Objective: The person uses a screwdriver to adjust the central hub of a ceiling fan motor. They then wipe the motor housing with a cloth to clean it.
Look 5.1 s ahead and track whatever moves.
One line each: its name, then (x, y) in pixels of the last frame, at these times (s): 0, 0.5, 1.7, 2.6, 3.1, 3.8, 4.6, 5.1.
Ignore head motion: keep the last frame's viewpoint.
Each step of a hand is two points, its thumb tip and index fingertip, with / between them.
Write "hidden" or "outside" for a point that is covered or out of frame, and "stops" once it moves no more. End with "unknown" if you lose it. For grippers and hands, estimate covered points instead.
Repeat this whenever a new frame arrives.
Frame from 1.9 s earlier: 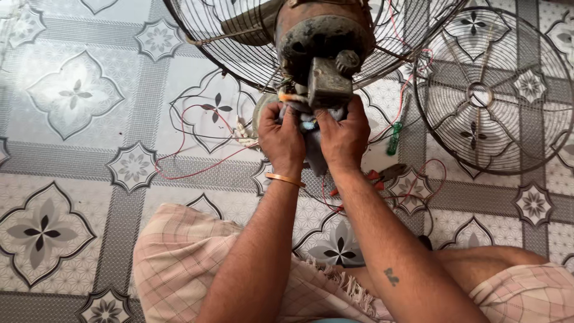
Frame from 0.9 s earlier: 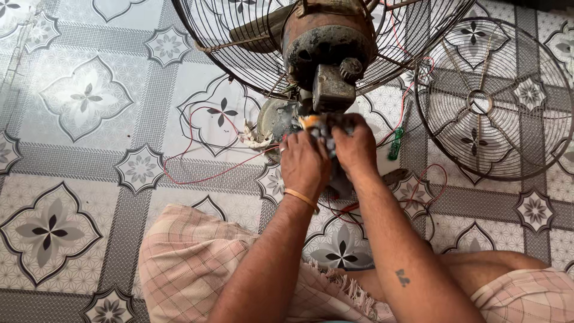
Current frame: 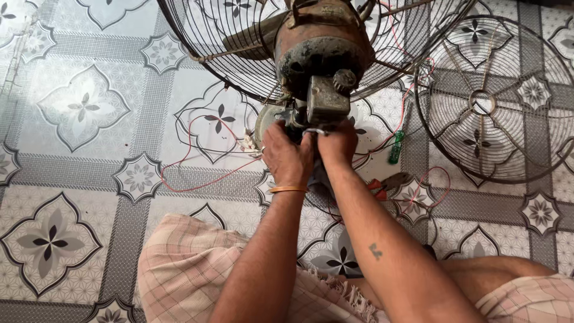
grey cloth with orange patch: (312, 144) (311, 146) (319, 157) (319, 145) (336, 164) (329, 141) (317, 150) (320, 144)
left hand: (308, 133)/(283, 122) (305, 132)/(283, 114) (310, 135)/(285, 111) (328, 147)/(300, 121) (336, 158)/(328, 125) (343, 167)/(323, 135) (333, 187)/(308, 145) (331, 174)/(316, 143)
right hand: (322, 124)/(327, 121) (312, 126)/(320, 118) (314, 123)/(332, 115) (316, 125)/(321, 117) (328, 123)/(328, 119) (329, 135)/(328, 133) (326, 149)/(323, 131) (318, 155)/(323, 142)

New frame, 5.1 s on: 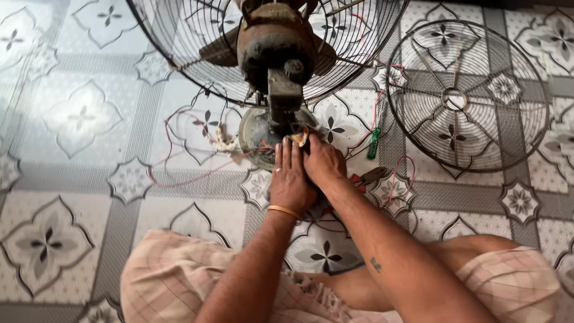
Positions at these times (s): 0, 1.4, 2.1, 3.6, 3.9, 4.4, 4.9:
grey cloth with orange patch: (302, 142) (279, 157) (259, 139) (241, 157) (233, 140) (234, 152) (239, 132)
left hand: (313, 173)/(296, 140) (296, 180)/(272, 162) (282, 169)/(250, 147) (275, 167)/(249, 160) (273, 158)/(237, 139) (272, 167)/(252, 161) (253, 151)/(241, 141)
right hand: (302, 154)/(308, 140) (283, 167)/(287, 157) (265, 145)/(262, 130) (248, 158)/(240, 150) (241, 136)/(235, 133) (244, 154)/(240, 150) (248, 144)/(236, 133)

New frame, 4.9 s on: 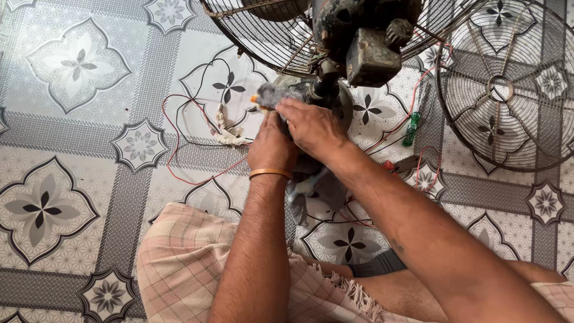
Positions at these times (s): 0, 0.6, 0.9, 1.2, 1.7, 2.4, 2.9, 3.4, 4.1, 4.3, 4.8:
grey cloth with orange patch: (276, 100) (272, 109) (283, 111) (304, 107) (320, 126) (283, 109) (283, 120) (326, 184) (288, 99) (296, 88) (322, 119)
left hand: (291, 125)/(274, 111) (290, 138)/(259, 124) (297, 137)/(263, 117) (318, 128)/(289, 108) (329, 158)/(309, 125) (303, 148)/(283, 138) (314, 157)/(278, 136) (314, 160)/(301, 153) (305, 135)/(274, 113) (298, 123)/(277, 105) (286, 120)/(274, 123)
right hand: (287, 117)/(274, 101) (274, 127)/(277, 125) (272, 126)/(277, 132) (313, 122)/(308, 111) (320, 145)/(320, 128) (284, 125)/(267, 109) (288, 138)/(286, 134) (294, 138)/(290, 134) (283, 122)/(273, 116) (280, 108)/(282, 100) (279, 103)/(283, 97)

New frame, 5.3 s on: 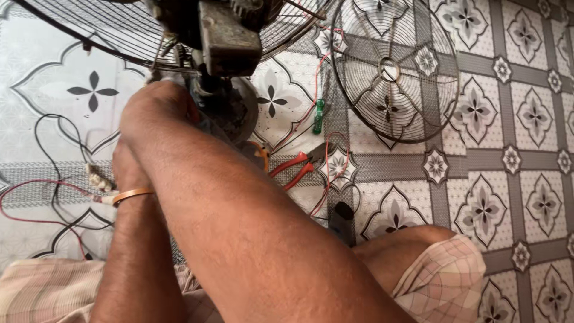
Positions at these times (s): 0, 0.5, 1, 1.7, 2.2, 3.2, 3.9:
grey cloth with orange patch: (205, 121) (151, 82) (145, 97) (139, 99) (226, 114) (203, 91) (181, 81)
left hand: (156, 134)/(146, 140) (163, 133)/(142, 123) (187, 150)/(143, 118) (168, 139)/(145, 128) (251, 155)/(220, 112) (200, 135)/(173, 80) (180, 124)/(150, 64)
right hand: (154, 116)/(162, 108) (136, 122)/(145, 116) (159, 119)/(155, 91) (134, 114)/(124, 111) (241, 113)/(249, 106) (219, 90)/(227, 85) (208, 81)/(215, 75)

